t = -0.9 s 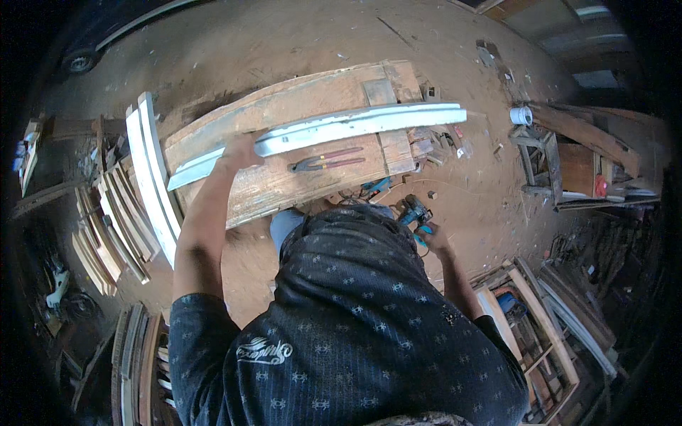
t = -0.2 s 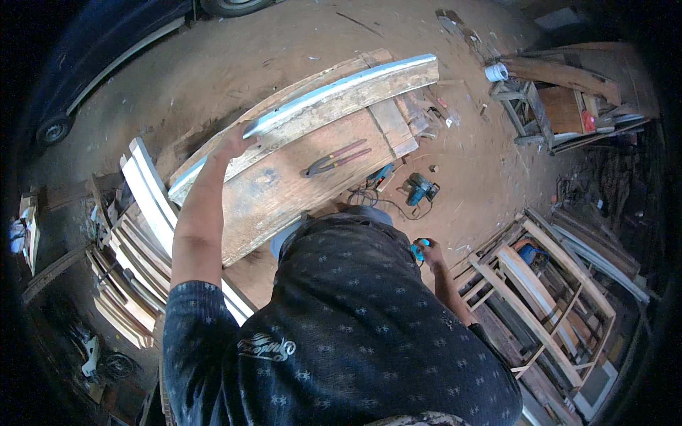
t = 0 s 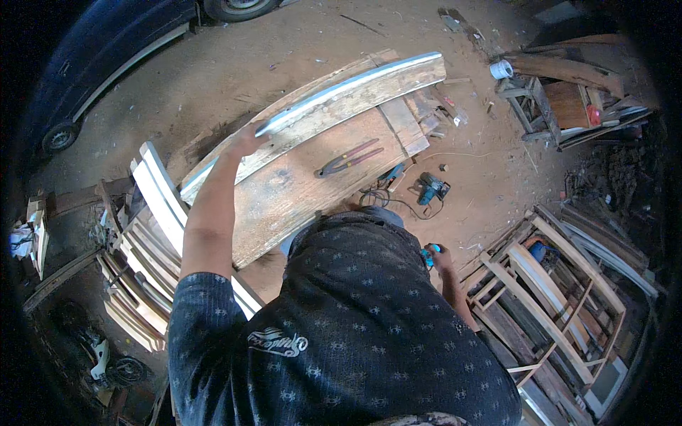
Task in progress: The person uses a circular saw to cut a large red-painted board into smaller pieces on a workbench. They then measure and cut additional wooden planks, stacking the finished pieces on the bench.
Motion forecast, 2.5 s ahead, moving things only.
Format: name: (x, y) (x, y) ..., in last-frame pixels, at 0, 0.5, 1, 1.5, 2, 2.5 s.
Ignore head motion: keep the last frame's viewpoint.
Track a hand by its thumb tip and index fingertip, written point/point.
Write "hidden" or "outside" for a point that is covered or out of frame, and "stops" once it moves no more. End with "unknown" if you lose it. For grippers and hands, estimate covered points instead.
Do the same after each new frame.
long white-painted wooden plank: (309, 116) (324, 113) (340, 150) (340, 149) (328, 155) (328, 171)
teal handheld power tool: (428, 256) (419, 266) (419, 267) (423, 255) (431, 251) (447, 255)
left hand: (272, 137)/(266, 121) (275, 144)/(267, 125) (297, 194)/(294, 178) (296, 194)/(295, 178) (300, 174)/(286, 157) (324, 186)/(308, 155)
right hand: (428, 247)/(427, 247) (418, 259)/(418, 259) (415, 258)/(417, 260) (420, 248)/(418, 248) (423, 247)/(424, 248) (435, 252)/(436, 251)

